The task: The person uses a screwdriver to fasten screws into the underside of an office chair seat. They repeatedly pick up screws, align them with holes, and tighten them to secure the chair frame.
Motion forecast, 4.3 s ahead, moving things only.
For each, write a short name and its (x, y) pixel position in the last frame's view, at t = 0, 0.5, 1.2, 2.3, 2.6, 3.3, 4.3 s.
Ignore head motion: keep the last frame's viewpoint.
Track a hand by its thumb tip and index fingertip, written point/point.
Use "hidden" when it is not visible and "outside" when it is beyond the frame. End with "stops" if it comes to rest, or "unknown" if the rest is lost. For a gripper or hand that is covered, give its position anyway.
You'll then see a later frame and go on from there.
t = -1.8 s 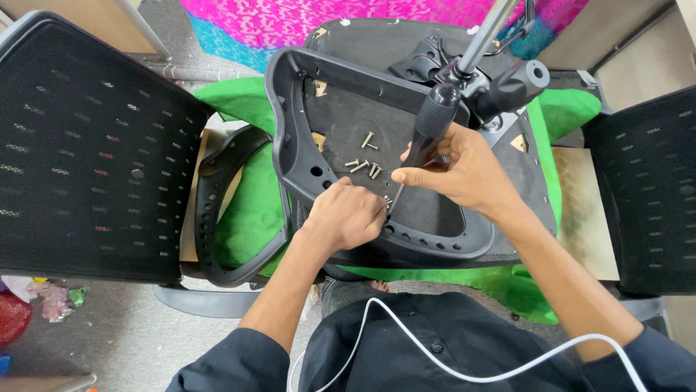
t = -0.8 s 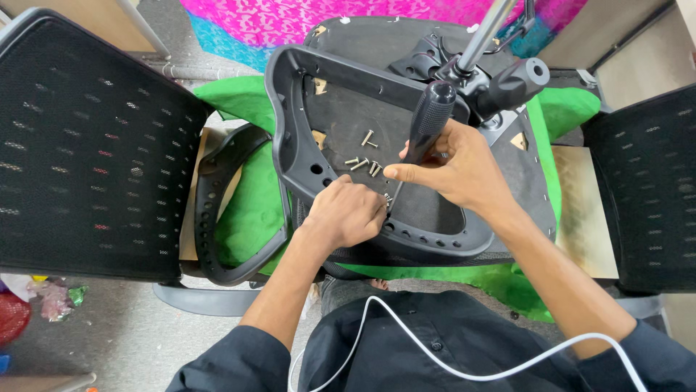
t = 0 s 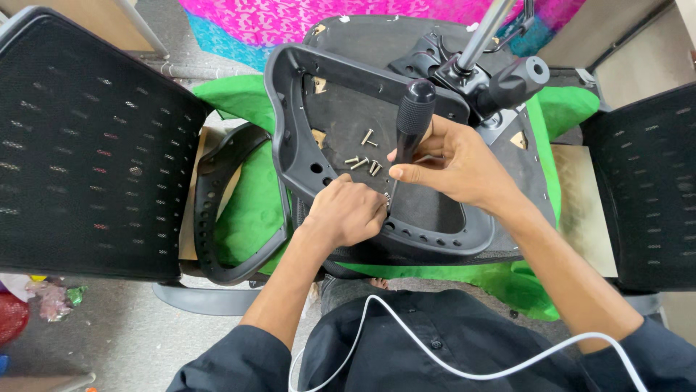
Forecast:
black-handled screwdriver: (408, 138) (411, 138) (418, 140) (413, 137) (409, 137) (418, 140) (423, 139)
right hand: (396, 175)/(401, 151) (400, 163)/(390, 144) (393, 179)/(403, 151) (396, 178)/(398, 138) (401, 166)/(392, 140) (388, 172)/(407, 118) (391, 170)/(416, 158)

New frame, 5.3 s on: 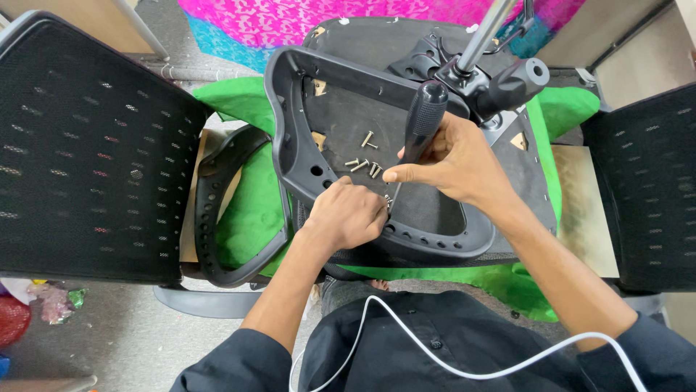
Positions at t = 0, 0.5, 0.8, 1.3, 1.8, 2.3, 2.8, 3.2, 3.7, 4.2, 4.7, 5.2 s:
black-handled screwdriver: (418, 139) (417, 141) (420, 145) (415, 141) (412, 137) (401, 142) (408, 149) (407, 150) (400, 148) (406, 153) (411, 151) (396, 154)
right hand: (390, 177)/(409, 147) (385, 166)/(391, 134) (464, 59)/(411, 115) (411, 81)/(413, 127) (420, 64)/(407, 110) (414, 75)/(380, 112) (420, 85)/(396, 134) (415, 83)/(404, 132) (418, 87)/(386, 114) (414, 96)/(396, 139) (426, 87)/(406, 126) (396, 99)/(382, 136)

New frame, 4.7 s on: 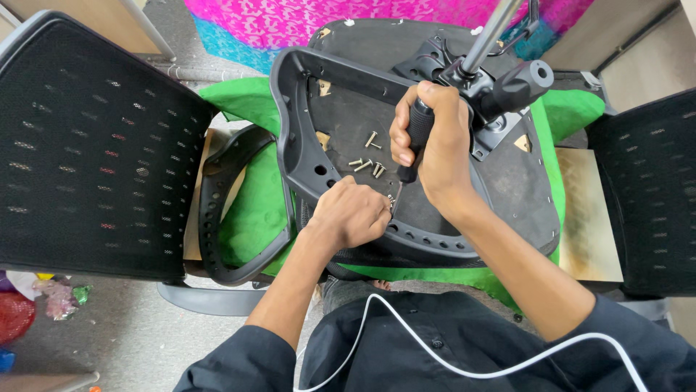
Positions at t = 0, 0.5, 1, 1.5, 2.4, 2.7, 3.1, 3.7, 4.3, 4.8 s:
black-handled screwdriver: (414, 149) (400, 152) (415, 157) (400, 155) (413, 147) (408, 151) (399, 153) (401, 157) (408, 156) (412, 151)
right hand: (430, 85)/(409, 124) (400, 96)/(386, 134) (419, 101)/(413, 146) (414, 99)/(387, 136) (425, 86)/(406, 124) (420, 95)/(397, 126) (401, 93)/(384, 114) (373, 121)/(380, 121) (420, 89)/(395, 150) (426, 85)/(405, 126)

